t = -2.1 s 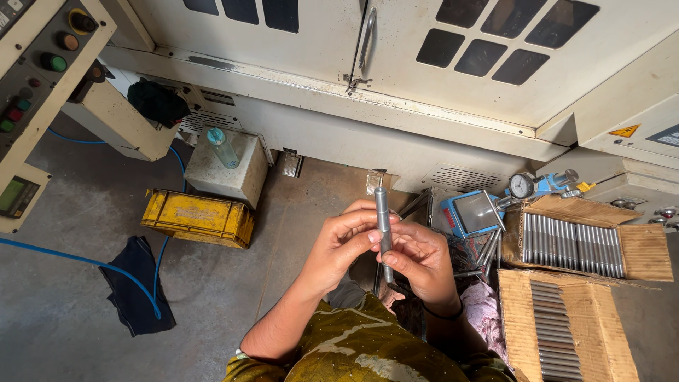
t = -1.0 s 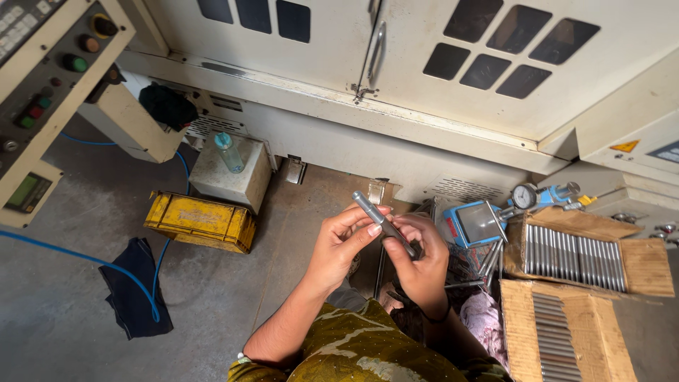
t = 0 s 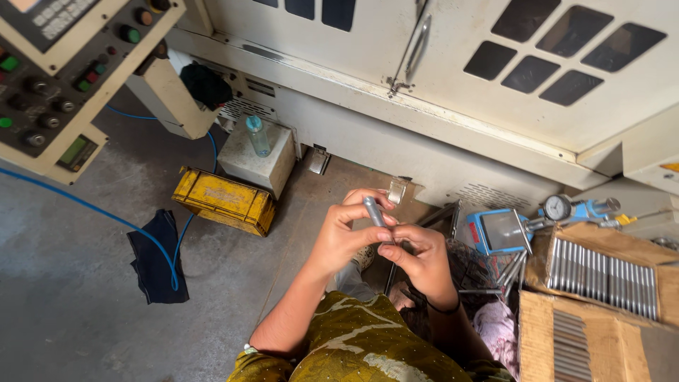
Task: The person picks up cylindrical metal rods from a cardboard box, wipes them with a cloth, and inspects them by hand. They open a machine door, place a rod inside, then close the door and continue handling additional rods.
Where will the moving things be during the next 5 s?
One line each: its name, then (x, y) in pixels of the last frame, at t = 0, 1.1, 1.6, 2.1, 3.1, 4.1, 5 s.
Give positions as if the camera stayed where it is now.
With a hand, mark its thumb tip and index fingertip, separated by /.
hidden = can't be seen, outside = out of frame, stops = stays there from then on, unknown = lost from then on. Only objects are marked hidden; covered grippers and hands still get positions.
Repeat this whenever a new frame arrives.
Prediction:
cylindrical steel rod: (379, 221) (466, 279) (525, 250) (520, 233) (546, 242) hidden (546, 299)
left hand: (389, 234)/(392, 221) (436, 264)/(438, 258) (427, 233)/(429, 236) (440, 209)/(445, 217) (434, 212)/(442, 221) (436, 207)/(444, 215) (472, 273)/(481, 262)
right hand: (383, 246)/(384, 236) (457, 274)/(466, 263) (513, 245)/(521, 243) (508, 230)/(514, 228) (519, 236)/(540, 235) (512, 229)/(516, 233) (552, 299)/(540, 303)

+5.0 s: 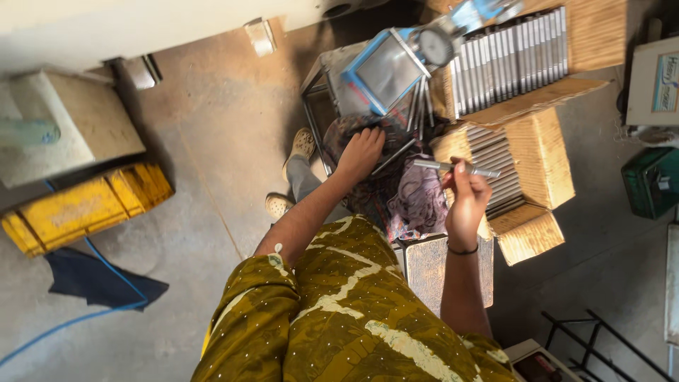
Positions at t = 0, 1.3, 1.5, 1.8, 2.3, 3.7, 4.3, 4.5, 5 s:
cylindrical steel rod: (456, 169) (351, 218) (313, 253) (288, 278) (275, 316) (459, 209) (452, 173) stops
dark metal snap gauge: hidden (329, 215) (302, 255) (275, 288) (270, 310) (369, 142) hidden hidden hidden
left hand: (377, 151)/(381, 132) (311, 202)/(322, 206) (285, 235)/(299, 239) (251, 267)/(271, 265) (244, 285)/(268, 287) (367, 145)/(373, 123) (370, 168)/(382, 151) (363, 172)/(385, 149) (349, 166)/(364, 155)
right hand: (462, 166)/(451, 175) (378, 234)/(360, 212) (346, 262)/(325, 247) (317, 280)/(297, 271) (282, 322)/(273, 303) (450, 207)/(445, 225) (444, 175)/(440, 194) (445, 171)/(440, 189) (442, 176)/(436, 192)

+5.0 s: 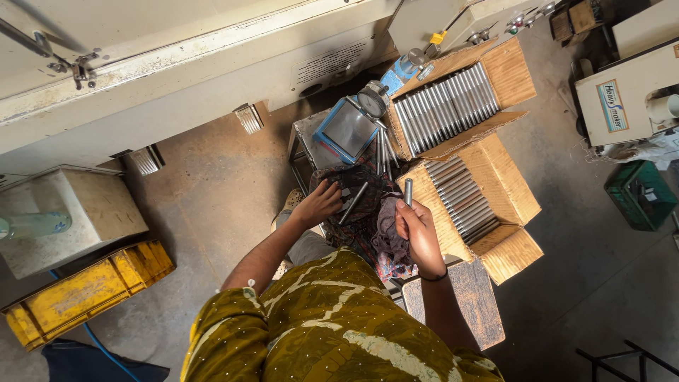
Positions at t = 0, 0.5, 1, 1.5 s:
cylindrical steel rod: (408, 199) (405, 202) (380, 208) (289, 284)
dark metal snap gauge: (342, 191) (334, 197) (326, 205) (280, 256)
left hand: (330, 211)/(342, 200) (346, 206)/(350, 197) (333, 204)/(329, 201) (267, 260)/(276, 258)
right hand: (401, 202)/(400, 217) (399, 204)/(398, 220) (377, 220)/(379, 212) (299, 290)/(298, 276)

